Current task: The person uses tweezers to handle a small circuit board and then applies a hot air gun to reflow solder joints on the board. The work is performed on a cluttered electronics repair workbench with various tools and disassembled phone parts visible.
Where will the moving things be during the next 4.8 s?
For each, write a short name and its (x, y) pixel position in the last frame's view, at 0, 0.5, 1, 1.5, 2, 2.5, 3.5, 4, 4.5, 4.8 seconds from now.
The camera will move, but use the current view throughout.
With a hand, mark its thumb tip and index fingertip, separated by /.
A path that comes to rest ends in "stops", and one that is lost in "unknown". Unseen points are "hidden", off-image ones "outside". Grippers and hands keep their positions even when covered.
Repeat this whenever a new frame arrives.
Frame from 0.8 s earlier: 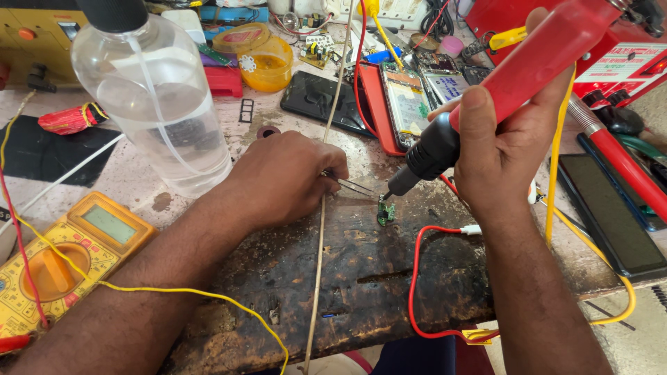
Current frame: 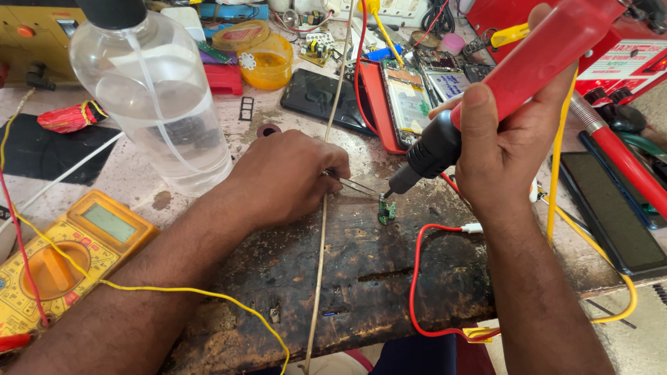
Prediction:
red and black hot air gun: (500, 90) (501, 89) (500, 90) (500, 90) (497, 90) (496, 91) (496, 90) (502, 90) (585, 68) (658, 51)
metal tweezers: (352, 184) (352, 184) (352, 185) (352, 184) (351, 185) (350, 185) (350, 184) (351, 182) (347, 170) (347, 173)
left hand: (330, 187)/(337, 178) (331, 186)/(338, 180) (330, 186)/(336, 181) (328, 186)/(337, 183) (326, 186)/(336, 183) (325, 184)/(334, 182) (325, 183)/(335, 184) (330, 185)/(337, 177) (335, 177)/(335, 164) (336, 182)/(336, 165)
right hand: (480, 88)/(555, 35) (477, 88)/(553, 35) (477, 90)/(549, 37) (478, 95)/(548, 42) (475, 93)/(550, 41) (474, 94)/(546, 42) (474, 91)/(547, 38) (480, 91)/(556, 40) (639, 92)/(617, 55) (665, 72)/(644, 73)

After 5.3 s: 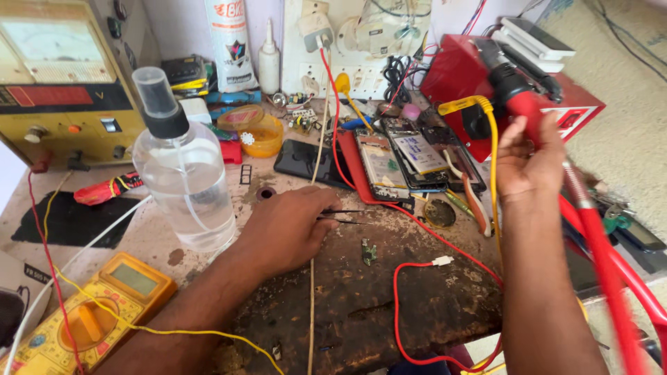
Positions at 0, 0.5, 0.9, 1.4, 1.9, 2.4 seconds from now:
red and black hot air gun: (523, 104) (492, 105) (495, 103) (492, 101) (493, 109) (493, 112)
right hand: (560, 110)/(538, 113) (539, 123)/(510, 124) (518, 144)/(467, 159) (484, 133)/(492, 106) (485, 146)/(497, 116) (495, 139)/(507, 109)

